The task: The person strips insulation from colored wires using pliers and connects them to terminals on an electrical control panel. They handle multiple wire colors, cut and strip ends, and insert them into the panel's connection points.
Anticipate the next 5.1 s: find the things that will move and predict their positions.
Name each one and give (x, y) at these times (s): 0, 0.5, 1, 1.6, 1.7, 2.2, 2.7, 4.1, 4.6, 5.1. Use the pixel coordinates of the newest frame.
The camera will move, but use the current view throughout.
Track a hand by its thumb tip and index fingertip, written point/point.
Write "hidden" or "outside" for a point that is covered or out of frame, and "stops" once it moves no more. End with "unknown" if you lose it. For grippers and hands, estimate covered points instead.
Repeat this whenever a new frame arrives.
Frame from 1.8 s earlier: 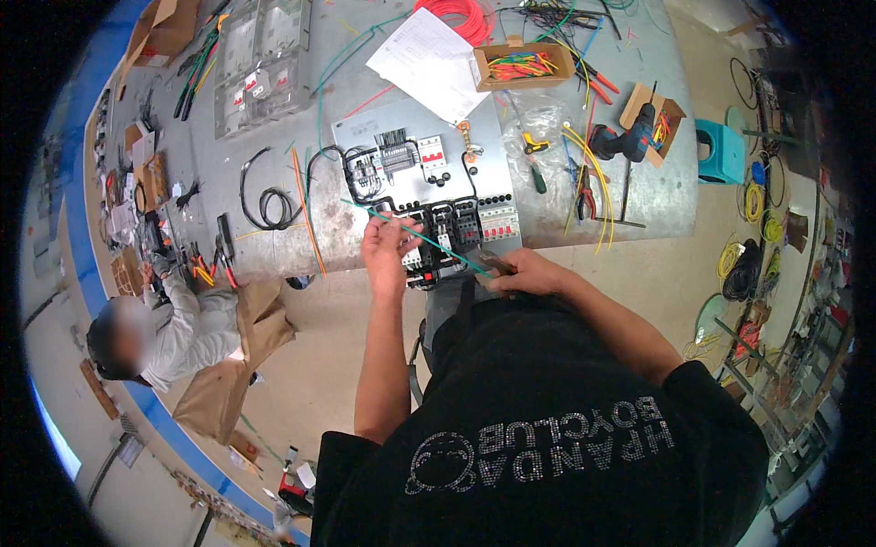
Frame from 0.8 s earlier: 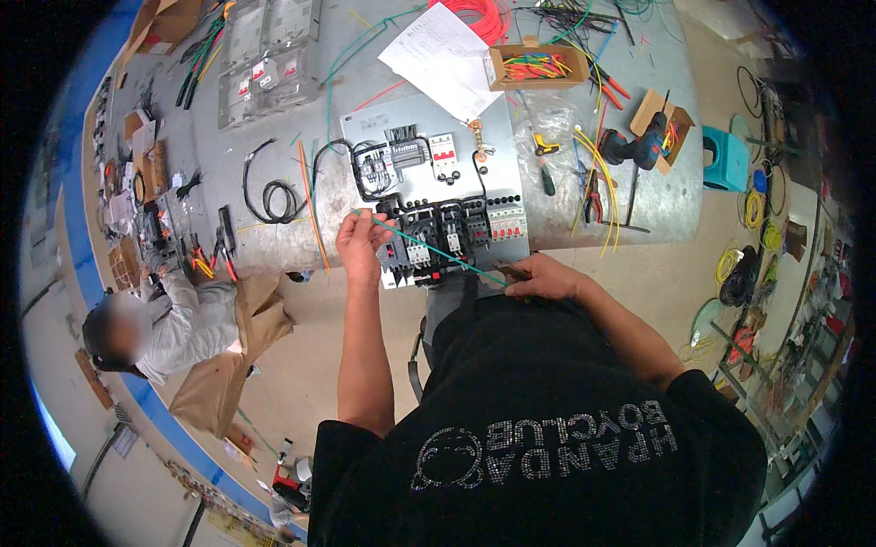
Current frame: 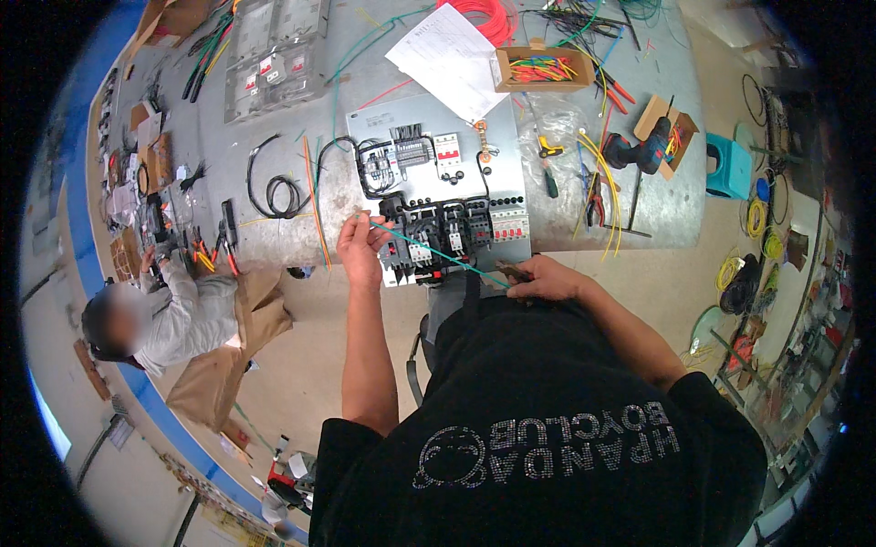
green wire piece: (433, 249) (433, 257) (434, 251) (445, 241) (443, 242) (453, 245) (456, 239) (383, 263) stops
dark pliers: (517, 272) (521, 275) (521, 272) (531, 269) (532, 268) (541, 274) (543, 276) (482, 285) stops
left hand: (362, 216)/(368, 213) (353, 227)/(359, 224) (372, 223)/(374, 214) (415, 222)/(416, 224) (413, 222)/(413, 226) (419, 225)/(431, 228) (414, 212)/(435, 220) (340, 241)/(351, 241) (343, 238)/(353, 236) (358, 248)/(366, 243)
right hand: (510, 294)/(520, 292) (515, 295)/(523, 292) (517, 295)/(524, 295) (524, 291)/(524, 287) (525, 291)/(526, 287) (535, 297)/(537, 295) (533, 299)/(535, 294) (475, 306)/(478, 296) (477, 307)/(480, 297) (481, 309)/(486, 300)

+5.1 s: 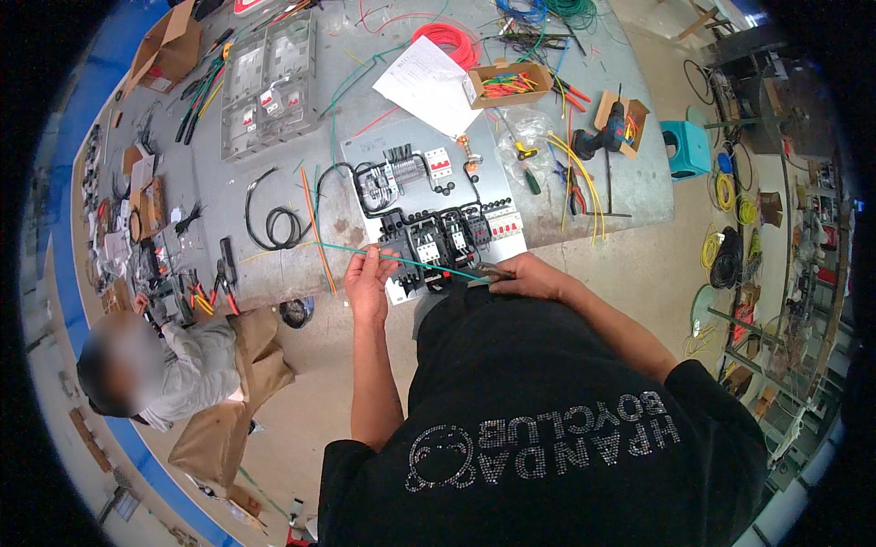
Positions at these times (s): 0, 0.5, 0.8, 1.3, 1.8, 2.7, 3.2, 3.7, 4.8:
green wire piece: (402, 261) (399, 271) (399, 275) (399, 276) (399, 278) stops
left hand: (371, 250)/(377, 246) (368, 262)/(372, 254) (377, 268)/(376, 262) (377, 271)/(374, 265) (375, 271)/(374, 267) (327, 272)/(331, 266) (327, 272)/(331, 267) (321, 274)/(327, 268) (317, 276)/(322, 270)

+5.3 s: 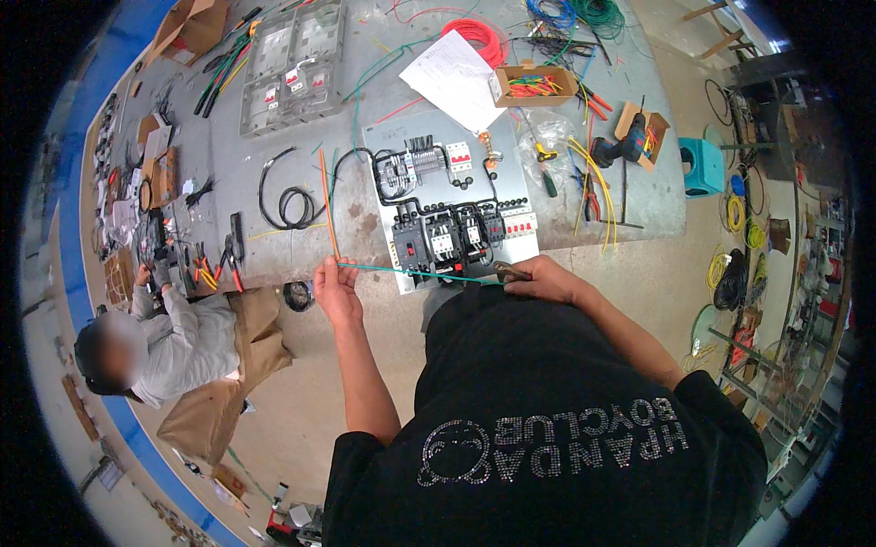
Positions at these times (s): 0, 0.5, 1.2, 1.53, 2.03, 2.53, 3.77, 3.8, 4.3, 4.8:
green wire piece: (415, 272) (416, 273) (411, 260) (413, 259) (413, 261) (414, 260) (419, 248) (422, 245) (471, 200) (487, 181)
dark pliers: (515, 273) (515, 275) (513, 273) (514, 273) (515, 273) (516, 273) (517, 272) (517, 270) (539, 251) (565, 234)
left hand: (326, 259)/(332, 260) (324, 259)/(332, 259) (389, 251)/(394, 246) (416, 254)/(420, 253) (430, 259)/(433, 254) (449, 263)/(451, 257) (453, 255)/(458, 250) (455, 253)/(459, 248) (502, 220)/(504, 222) (513, 202)/(515, 207)
right hand: (510, 291)/(508, 283) (511, 292)/(509, 283) (510, 291)/(507, 282) (510, 290)/(503, 279) (512, 291)/(509, 283) (512, 292)/(514, 284) (512, 290)/(507, 278) (512, 289)/(506, 276) (530, 267)/(530, 270) (558, 254)/(560, 258)

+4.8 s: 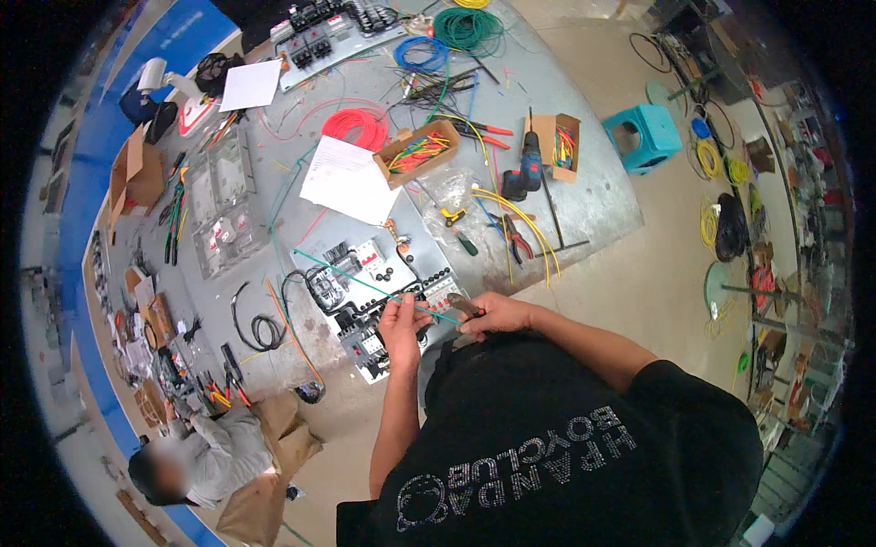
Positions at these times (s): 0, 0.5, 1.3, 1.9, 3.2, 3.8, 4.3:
green wire piece: (375, 289) (387, 291) (416, 280) (391, 284) (415, 293) (428, 288) (431, 277)
dark pliers: (468, 308) (473, 297) (484, 312) (473, 321) (518, 289) (542, 232) (550, 220)
left hand: (407, 297)/(413, 298) (433, 301)/(440, 302) (445, 295)/(452, 299) (444, 316)/(449, 315) (450, 327)/(456, 325) (465, 354)/(469, 350) (473, 336)/(481, 335)
right hand: (464, 331)/(471, 331) (473, 323)/(478, 322) (474, 334)/(478, 332) (470, 345)/(468, 333) (505, 304)/(515, 297) (536, 237)/(544, 233) (548, 232)/(551, 227)

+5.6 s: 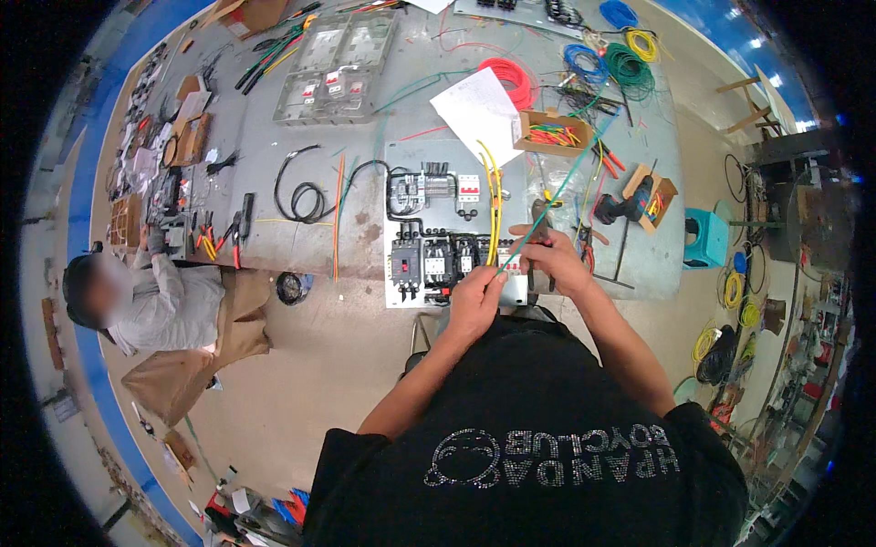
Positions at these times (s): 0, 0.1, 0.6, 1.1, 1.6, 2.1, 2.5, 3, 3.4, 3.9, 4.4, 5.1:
green wire piece: (554, 196) (552, 198) (586, 216) (609, 268) (603, 264) (566, 240) (588, 229) (594, 228) (585, 221) (595, 224) (601, 223) (599, 230)
dark pliers: (541, 235) (535, 244) (562, 243) (597, 287) (600, 280) (575, 254) (586, 263) (591, 269) (578, 270) (583, 273) stops
bunch of yellow wires: (494, 205) (487, 202) (402, 193) (347, 196) (345, 207) (348, 216) stops
left hand: (503, 277)/(500, 281) (492, 279)/(489, 281) (404, 255)/(408, 237) (347, 254)/(352, 239) (355, 266)/(351, 255) (523, 304)/(530, 306) (539, 306)/(542, 312) (551, 311)/(555, 318) (543, 311)/(548, 316) (544, 308)/(546, 314) (547, 310)/(549, 315) (547, 317)/(545, 319)
right hand: (522, 245)/(514, 233) (517, 250)/(507, 241) (545, 239)/(542, 240) (582, 286)/(582, 281) (584, 282)/(586, 277) (558, 255)/(556, 247) (567, 265)/(565, 257) (573, 272)/(572, 267) (558, 280)/(558, 275) stops

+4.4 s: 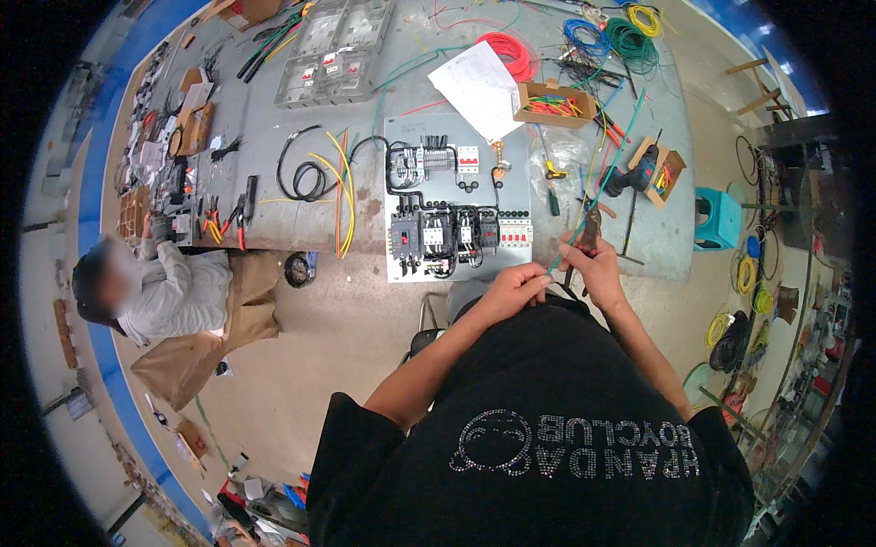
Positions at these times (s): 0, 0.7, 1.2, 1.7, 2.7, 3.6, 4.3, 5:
dark pliers: (586, 245) (584, 246) (585, 244) (588, 241) (598, 234) (598, 232) (589, 238) (587, 239)
right hand: (565, 247)/(565, 240) (564, 251)/(563, 238) (566, 246)/(563, 238) (571, 238)/(566, 229) (582, 228)/(577, 223) (579, 228)/(575, 222) (571, 237)/(569, 228) (568, 239)/(565, 231)

